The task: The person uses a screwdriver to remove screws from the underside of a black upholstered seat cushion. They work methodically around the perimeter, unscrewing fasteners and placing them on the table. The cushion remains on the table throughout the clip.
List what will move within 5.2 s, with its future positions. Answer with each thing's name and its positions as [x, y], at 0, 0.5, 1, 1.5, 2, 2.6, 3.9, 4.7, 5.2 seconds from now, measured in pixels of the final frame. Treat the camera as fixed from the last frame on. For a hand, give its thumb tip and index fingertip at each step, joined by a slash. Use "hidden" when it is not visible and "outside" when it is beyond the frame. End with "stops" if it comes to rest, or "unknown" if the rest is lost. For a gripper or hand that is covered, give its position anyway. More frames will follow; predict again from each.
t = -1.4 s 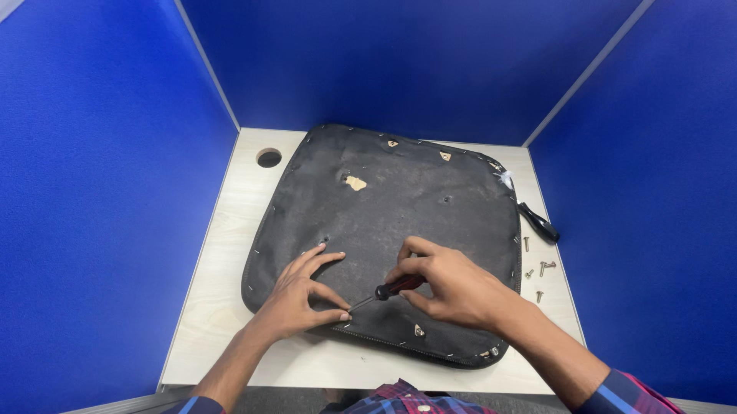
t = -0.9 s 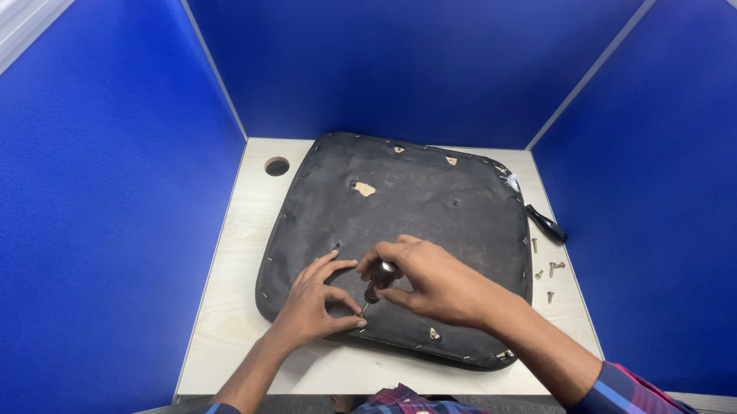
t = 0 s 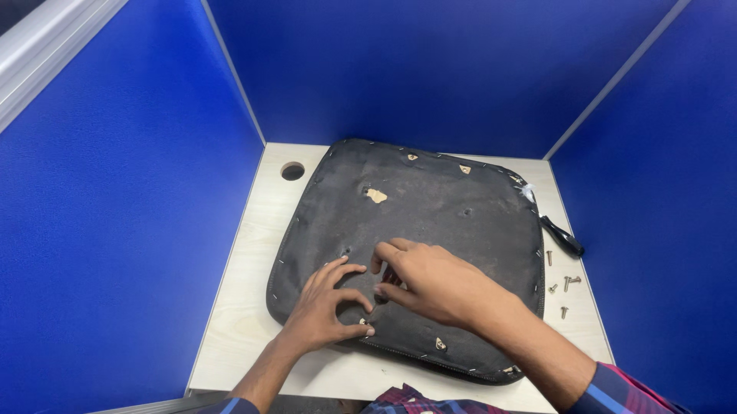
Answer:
screwdriver with red and black handle: [386, 287] [360, 302] [355, 297] [360, 297] [364, 288] [366, 293] [360, 303] [356, 301] [353, 300]
small metal screw: [364, 322] [353, 323] [351, 325] [351, 318] stops
left hand: [370, 339]/[365, 316] [369, 339]/[351, 314] [368, 338]/[346, 323] [367, 334]/[348, 319] [364, 335]/[356, 310] [369, 332]/[352, 318] stops
right hand: [386, 291]/[382, 273] [359, 326]/[347, 292] [362, 300]/[346, 288] [361, 294]/[358, 270] [355, 295]/[361, 267] [365, 306]/[361, 267] [360, 308]/[348, 281] [360, 297]/[368, 264] [351, 313]/[344, 289]

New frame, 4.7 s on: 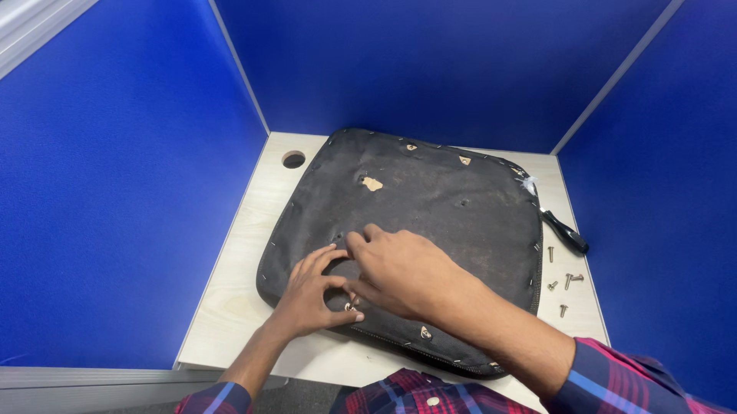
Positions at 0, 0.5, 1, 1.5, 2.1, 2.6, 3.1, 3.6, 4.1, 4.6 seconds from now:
screwdriver with red and black handle: [353, 288] [350, 287] [355, 282] [357, 287] [358, 292] [359, 286] [351, 294] [352, 280] [352, 266] [349, 266]
right hand: [358, 285]/[367, 253] [348, 299]/[342, 276] [353, 285]/[349, 276] [355, 278]/[355, 259] [357, 281]/[362, 252] [365, 291]/[345, 269] [349, 299]/[339, 274] [349, 284]/[334, 256] [339, 268]/[336, 244] [352, 274]/[340, 251]

